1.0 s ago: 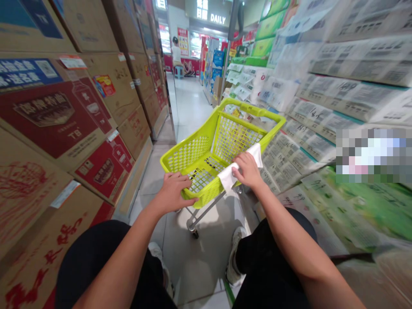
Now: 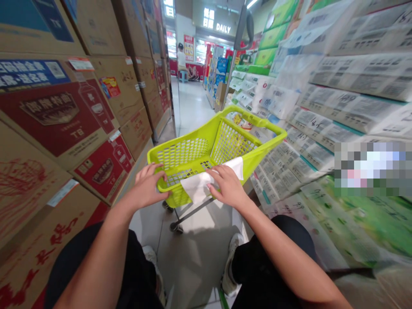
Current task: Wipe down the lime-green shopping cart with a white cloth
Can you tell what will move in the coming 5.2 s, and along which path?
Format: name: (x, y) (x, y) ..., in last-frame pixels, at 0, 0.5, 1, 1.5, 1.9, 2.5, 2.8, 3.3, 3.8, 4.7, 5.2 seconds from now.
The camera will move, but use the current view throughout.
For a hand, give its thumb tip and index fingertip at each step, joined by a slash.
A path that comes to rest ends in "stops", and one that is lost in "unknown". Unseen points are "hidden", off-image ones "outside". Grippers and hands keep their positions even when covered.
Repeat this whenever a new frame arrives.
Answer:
lime-green shopping cart: (211, 157) (203, 158) (200, 159) (191, 149) (191, 149) (176, 141) (182, 143) (180, 140) (184, 147) (164, 158) (176, 154)
white cloth: (211, 180) (249, 163) (250, 159) (218, 181) (204, 180) (204, 159) (203, 161) (208, 160) (222, 148) (215, 159) hidden
left hand: (170, 192)/(165, 183) (153, 184)/(150, 186) (143, 170)/(140, 166) (180, 168)/(178, 162) (162, 164)/(157, 147) (172, 150)/(170, 148) (166, 150)/(165, 143) (163, 157)/(164, 160) (157, 155)/(160, 158) (60, 133)/(77, 138) (179, 179)/(181, 163)
right hand: (208, 186)/(205, 172) (243, 159)/(243, 152) (251, 160)/(252, 152) (239, 175)/(241, 161) (240, 152)/(236, 139) (223, 131)/(234, 118) (178, 152)/(185, 150) (180, 169)/(185, 168) (210, 142)/(209, 141) (225, 148)/(229, 165) unknown

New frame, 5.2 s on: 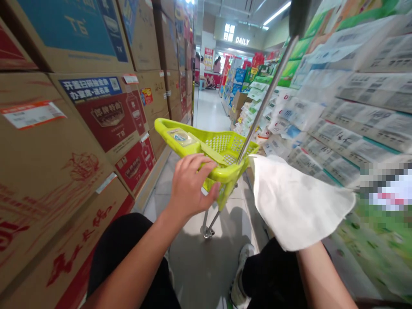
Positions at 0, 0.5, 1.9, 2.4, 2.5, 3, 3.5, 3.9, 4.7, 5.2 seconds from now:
lime-green shopping cart: (209, 159) (227, 162) (223, 163) (219, 166) (220, 165) (218, 163) (220, 163) (216, 162) (214, 159) (211, 159)
white cloth: hidden hidden (229, 182) (269, 179) (267, 179) (251, 178) (234, 176) (264, 179) (221, 200) (197, 198)
left hand: (216, 180)/(218, 167) (212, 168)/(195, 162) (196, 163)/(184, 163) (187, 155)/(175, 156) (186, 154)/(176, 155) (183, 149)/(174, 150) (188, 149)/(177, 150) (178, 149)/(168, 149) (199, 164)/(191, 152) (194, 166)/(189, 155)

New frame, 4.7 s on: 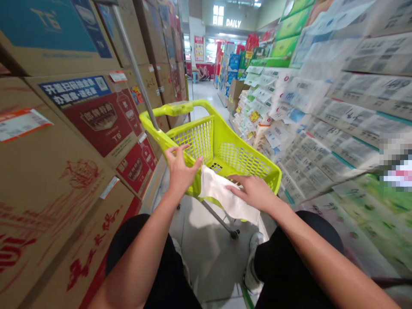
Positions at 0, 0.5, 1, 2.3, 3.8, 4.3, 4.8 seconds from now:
white cloth: (227, 194) (202, 194) (199, 181) (250, 212) (241, 197) (242, 197) (231, 199)
left hand: (200, 160)/(190, 147) (196, 162)/(188, 151) (181, 156)/(181, 163) (234, 213)/(238, 207) unknown
right hand: (226, 188)/(227, 182) (209, 213)/(218, 203) (221, 195)/(219, 195) (261, 187)/(267, 188) (232, 196)/(236, 203) (231, 193)/(239, 203) (213, 197)/(220, 201)

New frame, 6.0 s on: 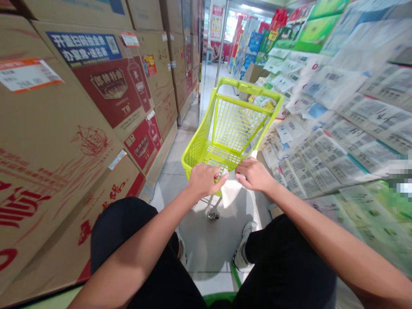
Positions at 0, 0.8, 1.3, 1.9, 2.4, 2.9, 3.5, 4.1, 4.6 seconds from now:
lime-green shopping cart: (230, 137) (233, 142) (225, 142) (228, 143) (228, 149) (224, 147) (233, 138) (225, 155) (251, 141)
white cloth: (234, 183) (239, 179) (258, 145) (237, 180) (275, 142) (254, 162) (223, 161) (273, 138) (279, 141)
left hand: (225, 175)/(215, 180) (212, 178)/(207, 184) (201, 182)/(195, 187) (203, 186)/(198, 191) (187, 178)/(182, 183) (175, 145)/(179, 136) (209, 137)/(208, 133) (232, 126)/(234, 118) (262, 156)/(255, 160)
right hand: (234, 174)/(240, 177) (240, 171)/(241, 174) (256, 138)/(257, 142) (236, 180)/(239, 181) (281, 137)/(279, 133) (272, 155)/(276, 139) (244, 160)/(240, 157) (327, 91)/(316, 92) unknown

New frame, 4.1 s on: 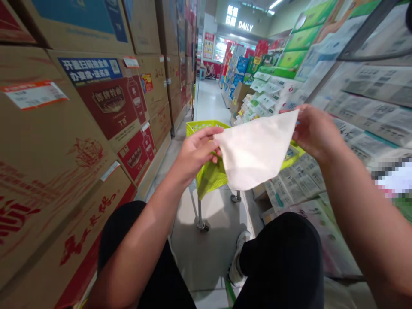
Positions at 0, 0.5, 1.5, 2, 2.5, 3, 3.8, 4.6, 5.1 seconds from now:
lime-green shopping cart: (216, 165) (238, 153) (230, 152) (229, 151) (225, 137) (226, 137) (221, 141) (225, 146) (230, 135)
white cloth: (255, 150) (261, 152) (271, 156) (268, 156) (249, 162) (241, 165) (246, 168) (249, 166) (240, 166)
left hand: (220, 141)/(222, 134) (247, 165)/(242, 169) (216, 147)/(211, 160) (215, 146)/(211, 158) (214, 146)/(209, 158) (216, 146)/(210, 158) (210, 146)/(207, 158) (198, 143)/(199, 153) (201, 142)/(201, 153)

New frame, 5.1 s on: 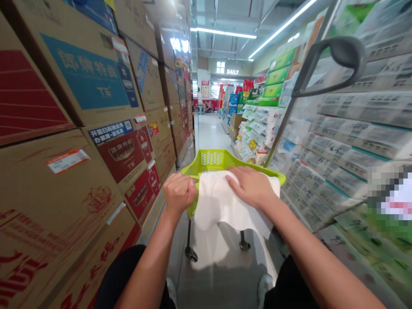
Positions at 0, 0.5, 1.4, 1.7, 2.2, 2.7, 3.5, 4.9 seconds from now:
lime-green shopping cart: (219, 170) (224, 169) (218, 178) (216, 183) (220, 184) (222, 182) (227, 178) (233, 179)
white cloth: (232, 199) (234, 188) (242, 193) (238, 192) (243, 193) (243, 193) (240, 196) (238, 196)
left hand: (193, 181)/(194, 191) (204, 181)/(202, 194) (205, 182)/(207, 184) (203, 178)/(203, 185) (204, 180)/(206, 188) (203, 179)/(203, 189) (206, 179)/(205, 192) (211, 179)/(210, 190)
right hand: (229, 178)/(229, 175) (227, 192)/(224, 174) (245, 169)/(250, 172) (245, 171)/(250, 172) (250, 172)/(252, 172) (248, 174)/(245, 167) (238, 180)/(237, 171) (228, 181)/(226, 177)

